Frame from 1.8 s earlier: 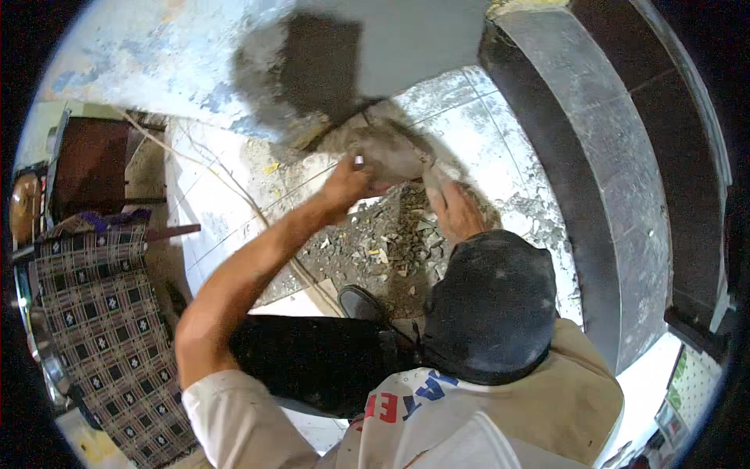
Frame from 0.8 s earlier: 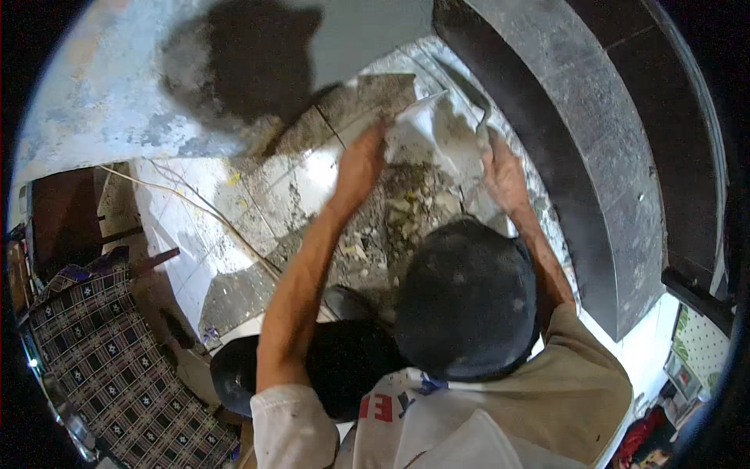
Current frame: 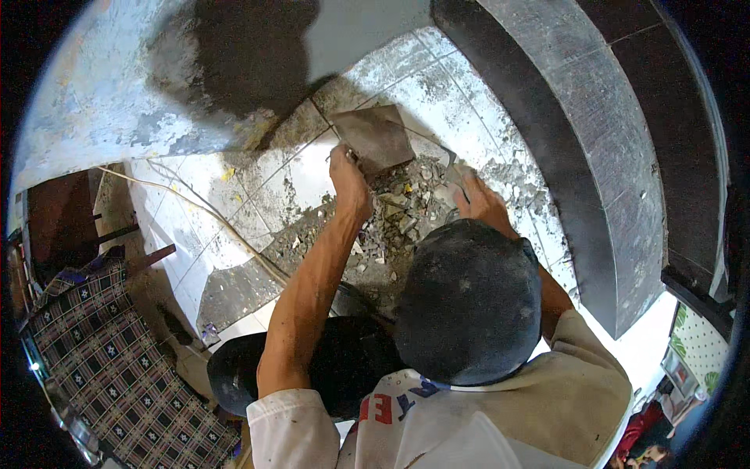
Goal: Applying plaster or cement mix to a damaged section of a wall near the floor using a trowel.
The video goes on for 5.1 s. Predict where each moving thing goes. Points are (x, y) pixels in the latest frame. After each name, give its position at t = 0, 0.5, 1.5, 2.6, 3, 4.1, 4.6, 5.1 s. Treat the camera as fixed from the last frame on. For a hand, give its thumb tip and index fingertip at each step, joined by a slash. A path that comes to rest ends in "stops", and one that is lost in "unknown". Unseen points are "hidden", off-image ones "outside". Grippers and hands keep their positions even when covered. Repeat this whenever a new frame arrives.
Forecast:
pink square plastic scraper sheet: (373, 138) (394, 148) (360, 126) (369, 91) (367, 93) (350, 81) (364, 88) (375, 85)
pointed metal trowel: (431, 150) (430, 152) (421, 153) (446, 75) (448, 91) (472, 79) (413, 115) (463, 86)
left hand: (347, 140)/(351, 138) (407, 161)/(411, 159) (334, 157)/(343, 136) (343, 125)/(345, 113) (363, 110)/(355, 104) (316, 94)/(327, 89) (328, 95)/(378, 88) (380, 103)/(384, 105)
right hand: (456, 193)/(461, 171) (444, 187)/(453, 165) (452, 188)/(446, 159) (455, 142)/(460, 122) (466, 146)/(473, 129) (469, 139)/(475, 124) (410, 153)/(423, 130) (459, 139)/(466, 120)

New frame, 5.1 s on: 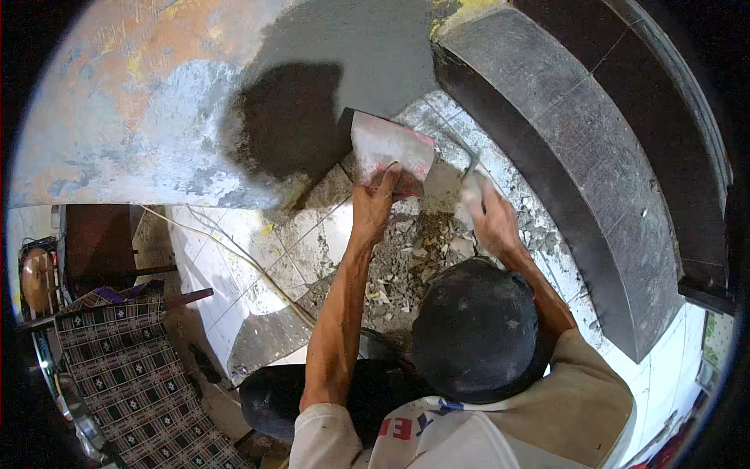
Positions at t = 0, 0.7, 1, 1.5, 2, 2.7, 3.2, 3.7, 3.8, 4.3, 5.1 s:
pink square plastic scraper sheet: (391, 152) (403, 147) (386, 139) (360, 133) (353, 156) (367, 192) (368, 181) (373, 152) (403, 141) (402, 91) (278, 206)
pointed metal trowel: (463, 147) (459, 98) (471, 162) (472, 137) (376, 189) (464, 128) (451, 175) stops
left hand: (396, 168)/(401, 169) (401, 172)/(403, 169) (389, 160)/(383, 151) (344, 152)/(358, 140) (371, 151)/(392, 154) (350, 159)/(366, 161) (333, 192)/(322, 193) (377, 180)/(375, 178) (402, 175)/(397, 170) (368, 166)/(371, 159) (395, 196)/(391, 184)
right hand: (465, 194)/(472, 176) (467, 171)/(473, 148) (468, 191)/(478, 168) (476, 179)/(482, 169) (436, 226)/(433, 202) (477, 175)/(484, 152) (393, 73)/(412, 35) (424, 143)/(422, 130) (440, 161)/(437, 149) (427, 110)/(424, 95) (337, 115)/(329, 91)

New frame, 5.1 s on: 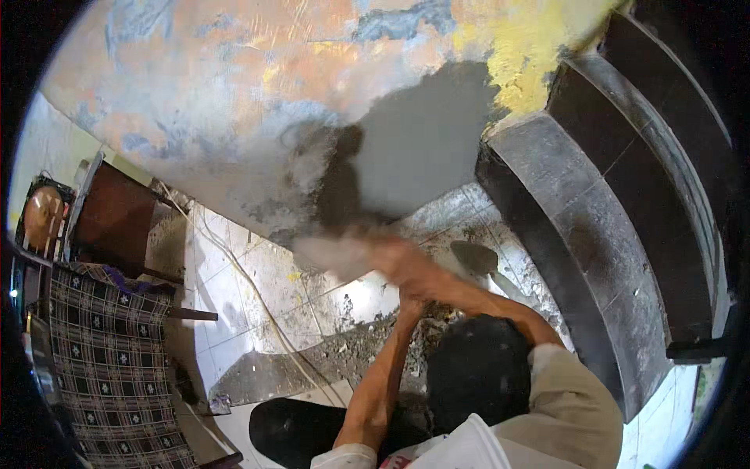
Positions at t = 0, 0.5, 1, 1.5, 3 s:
pink square plastic scraper sheet: (332, 254) (404, 197) (514, 119) (513, 139) (346, 280)
left hand: (427, 270)/(423, 259) (430, 330)/(441, 324) (387, 374)/(393, 348) (382, 389)/(384, 361) (371, 395)/(370, 370)
right hand: (402, 189)/(400, 167) (425, 207)/(418, 180) (486, 149)/(483, 148) (491, 141)/(486, 149) (367, 280)/(355, 258)

